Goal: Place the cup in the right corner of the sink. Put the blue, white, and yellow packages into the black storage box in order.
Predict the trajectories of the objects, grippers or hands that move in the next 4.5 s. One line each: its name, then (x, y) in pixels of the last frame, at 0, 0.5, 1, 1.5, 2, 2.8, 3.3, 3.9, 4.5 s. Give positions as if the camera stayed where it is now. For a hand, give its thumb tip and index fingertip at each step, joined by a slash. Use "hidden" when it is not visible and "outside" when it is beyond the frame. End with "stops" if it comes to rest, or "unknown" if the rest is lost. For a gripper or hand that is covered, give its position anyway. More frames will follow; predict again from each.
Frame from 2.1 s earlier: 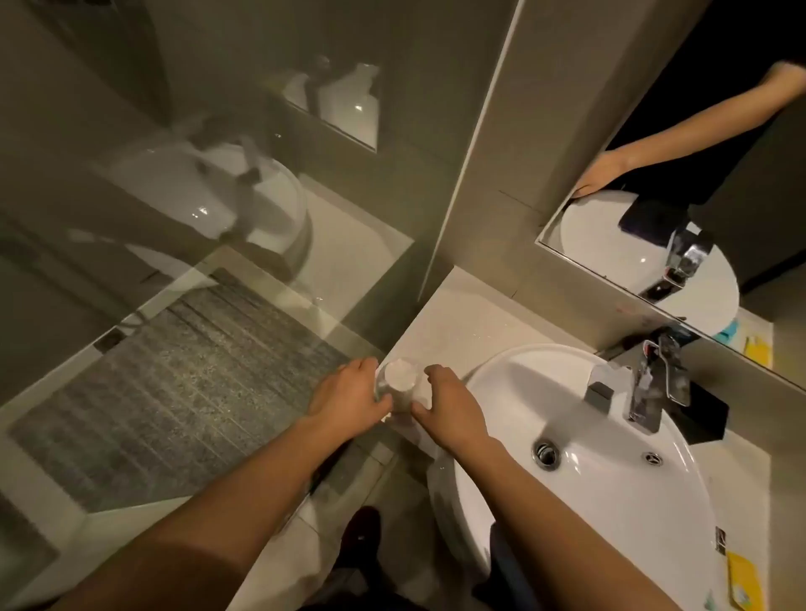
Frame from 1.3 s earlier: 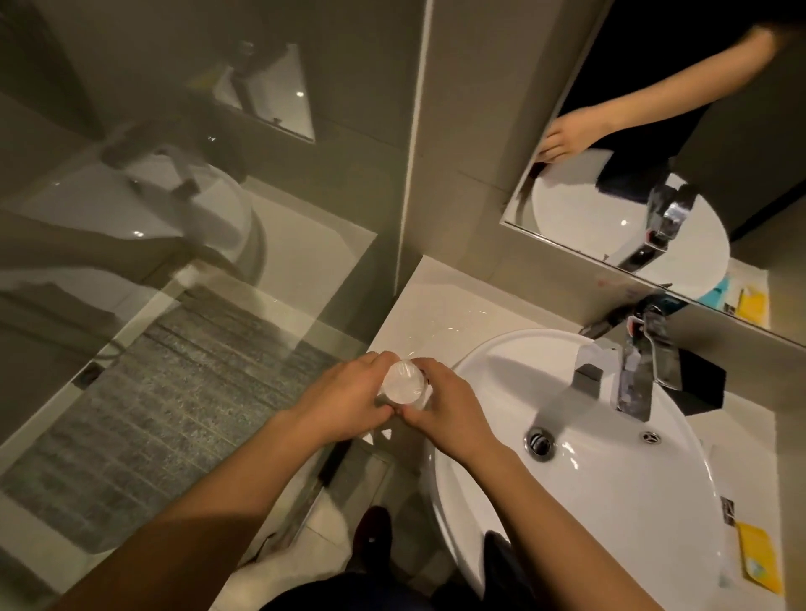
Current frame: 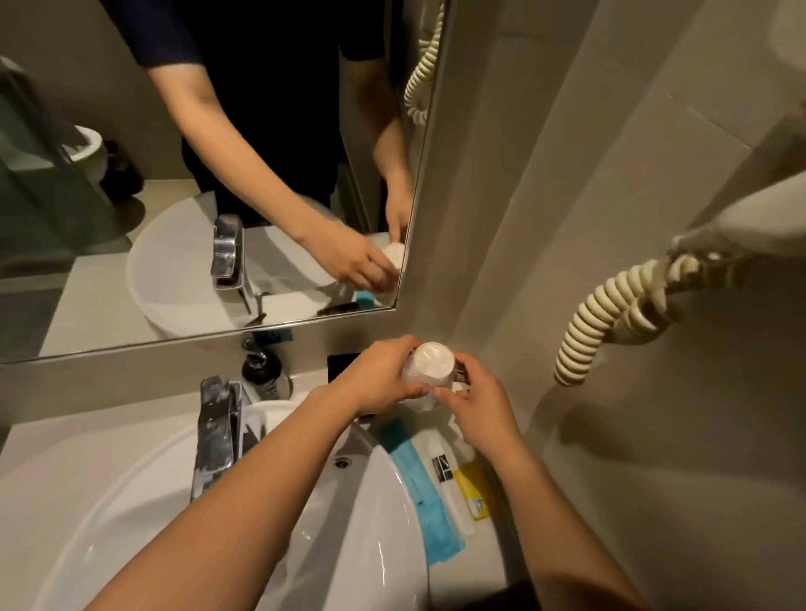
long blue package: (416, 481) (416, 481) (416, 481) (416, 481) (406, 455) (349, 330) (340, 352) stops
long white package with black logo: (443, 472) (443, 472) (443, 472) (443, 472) (443, 472) (443, 472) (443, 472) (442, 466) (425, 410)
left hand: (430, 392)/(423, 357) (435, 377)/(427, 349) (428, 377)/(424, 346) (387, 395)/(369, 364) (329, 426)/(278, 408) stops
right hand: (431, 386)/(439, 355) (437, 376)/(445, 349) (433, 377)/(449, 351) (440, 434)/(447, 419) (396, 461)/(411, 453) (357, 322)/(356, 330) (344, 344)/(343, 350) (433, 423)/(443, 421) (430, 392)/(434, 405)

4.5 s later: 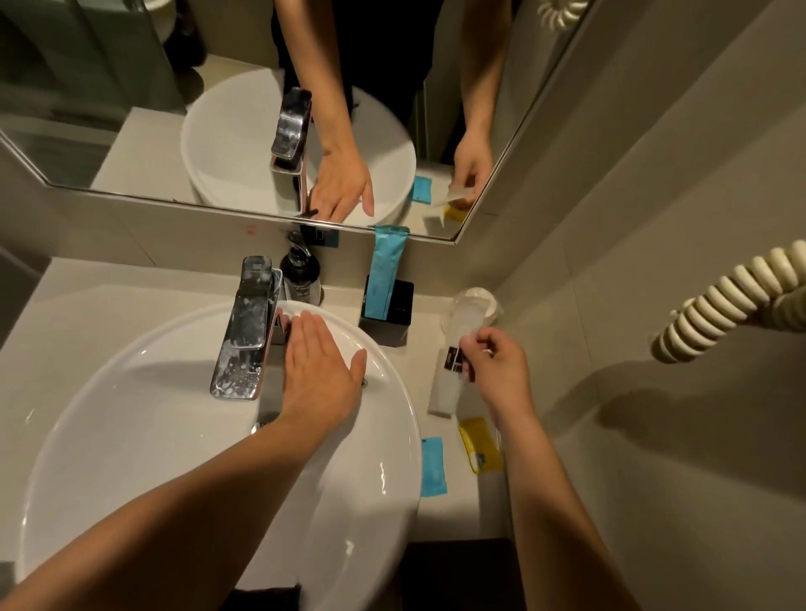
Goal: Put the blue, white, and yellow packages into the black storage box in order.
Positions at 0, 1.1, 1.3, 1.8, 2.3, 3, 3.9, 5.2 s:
long white package with black logo: (455, 355) (403, 269) stops
small blue packet: (433, 466) (433, 466) (433, 466) (433, 466) (430, 466) (411, 291) (378, 309) (384, 314)
small yellow packet: (480, 445) (480, 445) (480, 445) (480, 445) (480, 445) (480, 445) hidden (463, 440)
right hand: (466, 339)/(466, 353) (410, 270)/(410, 284) (410, 270)/(409, 280) (445, 369)/(449, 366) (425, 448)/(439, 443) (436, 284)/(434, 293) (395, 305)/(396, 301) (475, 431)/(473, 426)

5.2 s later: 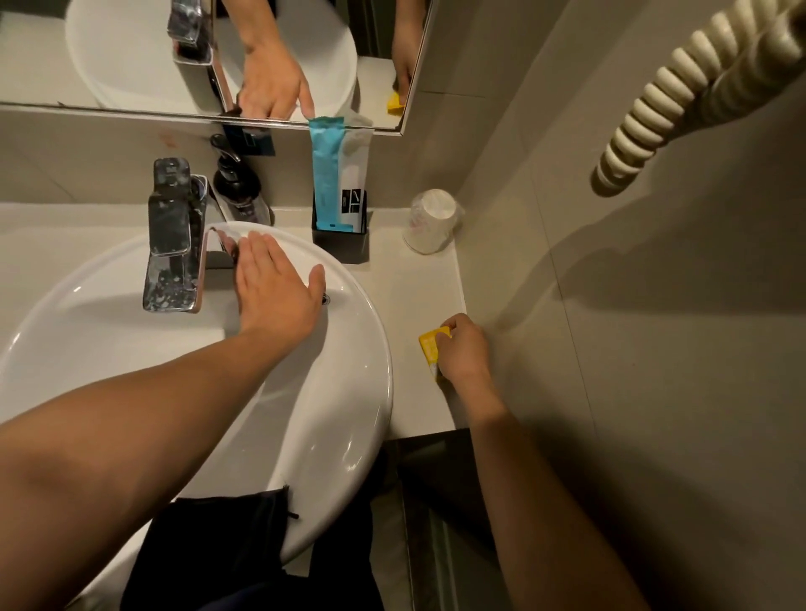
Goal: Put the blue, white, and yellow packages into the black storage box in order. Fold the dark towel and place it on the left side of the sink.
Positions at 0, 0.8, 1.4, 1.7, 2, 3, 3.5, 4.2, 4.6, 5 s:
small yellow packet: (435, 344) (347, 176) (340, 220) (341, 221) (340, 225) (332, 227) stops
dark towel: (212, 542) (212, 542) (212, 542) (212, 542) (212, 542) (212, 542) outside outside outside outside
left hand: (315, 267)/(260, 238) (316, 266)/(260, 237) (315, 264)/(260, 234) (315, 263)/(261, 234) (315, 264)/(260, 234) (239, 355)/(221, 370) (187, 525)/(174, 488) (165, 526)/(148, 505) (25, 572)/(10, 530) outside
right hand: (446, 334)/(444, 331) (374, 164)/(368, 168) (360, 216)/(353, 221) (360, 219)/(354, 214) (357, 221)/(352, 219) (294, 335)/(303, 329) (235, 531)/(272, 495) (228, 523)/(253, 516) (168, 512)/(173, 511) outside

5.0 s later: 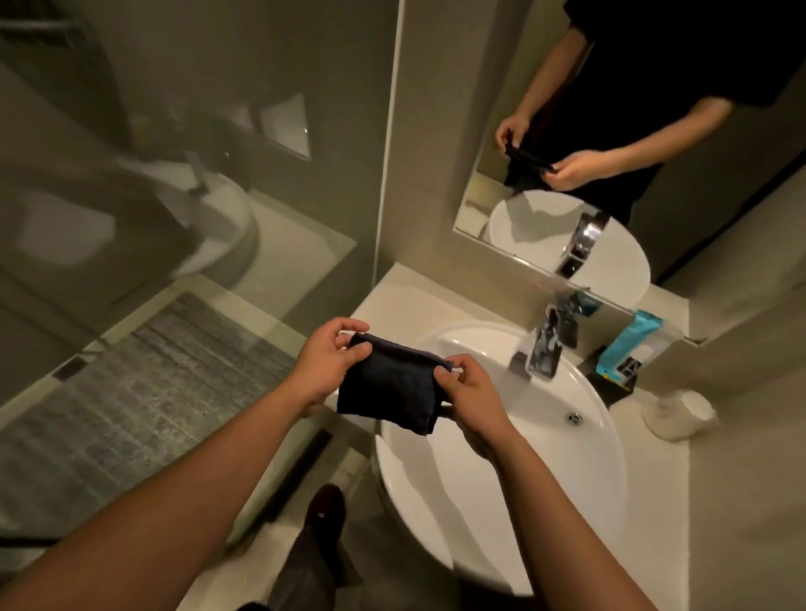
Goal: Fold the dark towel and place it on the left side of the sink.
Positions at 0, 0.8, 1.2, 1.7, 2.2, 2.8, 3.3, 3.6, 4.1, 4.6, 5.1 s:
dark towel: (392, 383) (408, 309) (399, 310) (396, 306) (399, 305) (374, 333) (345, 372) (331, 393) (322, 398) (396, 289) (429, 318)
left hand: (369, 350)/(369, 332) (397, 252)/(385, 238) (417, 317)/(418, 297) (420, 292)/(418, 292) (411, 289)/(415, 286) (381, 323)/(388, 317) (348, 367)/(356, 360) (327, 389)/(338, 386) (306, 336)/(314, 348) (406, 234)/(405, 244) (447, 306)/(455, 306)
right hand: (439, 369)/(439, 374) (443, 268)/(450, 276) (470, 317)/(476, 311) (477, 328)/(482, 314) (477, 330)/(482, 314) (465, 335)/(496, 326) (462, 337)/(496, 331) (461, 337)/(496, 331) (460, 337)/(494, 332) (463, 332)/(498, 325) (463, 333)/(497, 325)

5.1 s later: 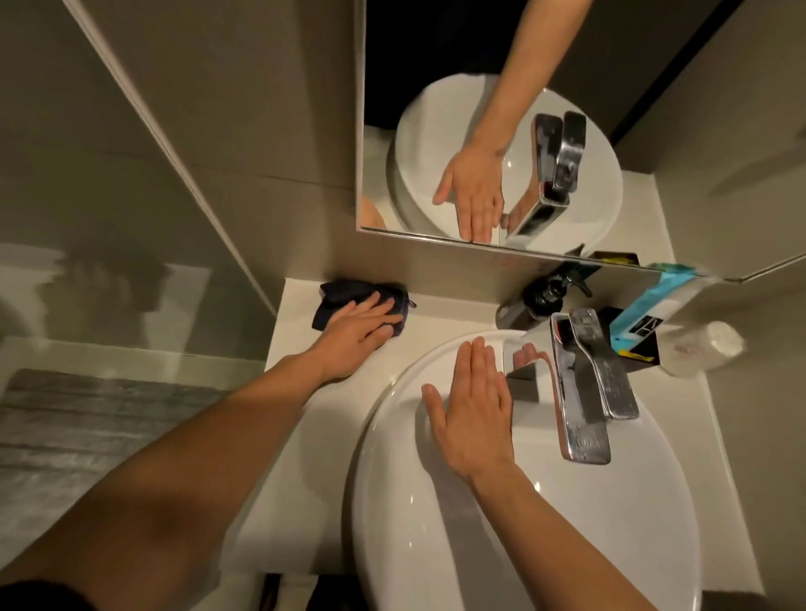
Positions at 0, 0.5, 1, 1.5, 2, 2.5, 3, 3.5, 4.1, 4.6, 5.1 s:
dark towel: (363, 306) (354, 320) (325, 381) (298, 468) (297, 550) outside (297, 452) (421, 303) (404, 326) (351, 373) (310, 462)
left hand: (388, 326)/(398, 314) (375, 341)/(384, 331) (348, 405)/(361, 393) (332, 493)/(342, 470) (338, 574)/(337, 533) (283, 610)/outside (281, 393)/(308, 415) (443, 319)/(447, 321) (415, 350)/(426, 351) (367, 397)/(385, 390) (334, 486)/(349, 464)
right hand: (433, 384)/(472, 343) (434, 385)/(471, 345) (433, 386)/(472, 346) (433, 387)/(470, 347) (434, 391)/(468, 347) (434, 392)/(468, 348) (435, 390)/(469, 348) (435, 387)/(471, 341) (435, 389)/(470, 344) (435, 389)/(470, 346) (420, 416)/(446, 371)

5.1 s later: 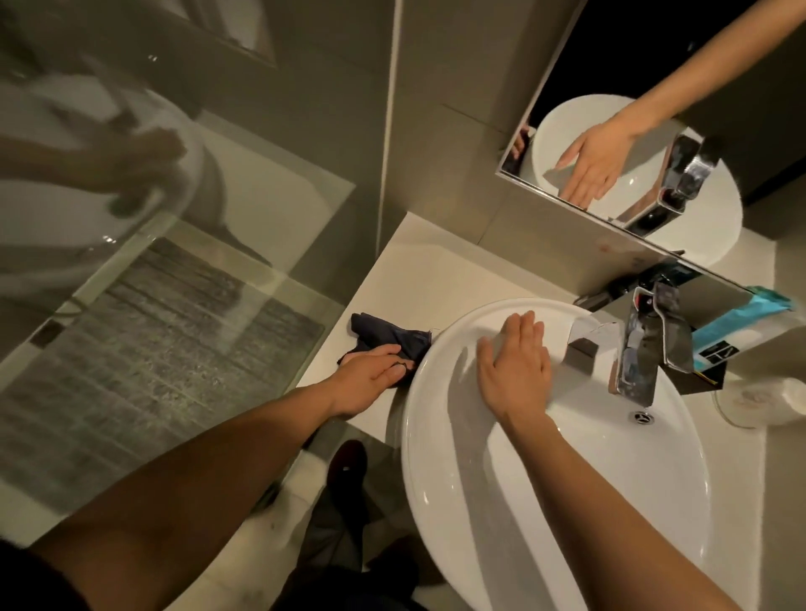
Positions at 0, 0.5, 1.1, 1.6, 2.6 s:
dark towel: (387, 344) (363, 397) (386, 532) outside outside
left hand: (400, 367)/(413, 362) (383, 421)/(386, 404) (377, 471)/(403, 476) (591, 591)/(563, 587) (503, 599)/(507, 512)
right hand: (489, 338)/(520, 316) (426, 430)/(443, 397) (441, 538)/(442, 465) outside outside

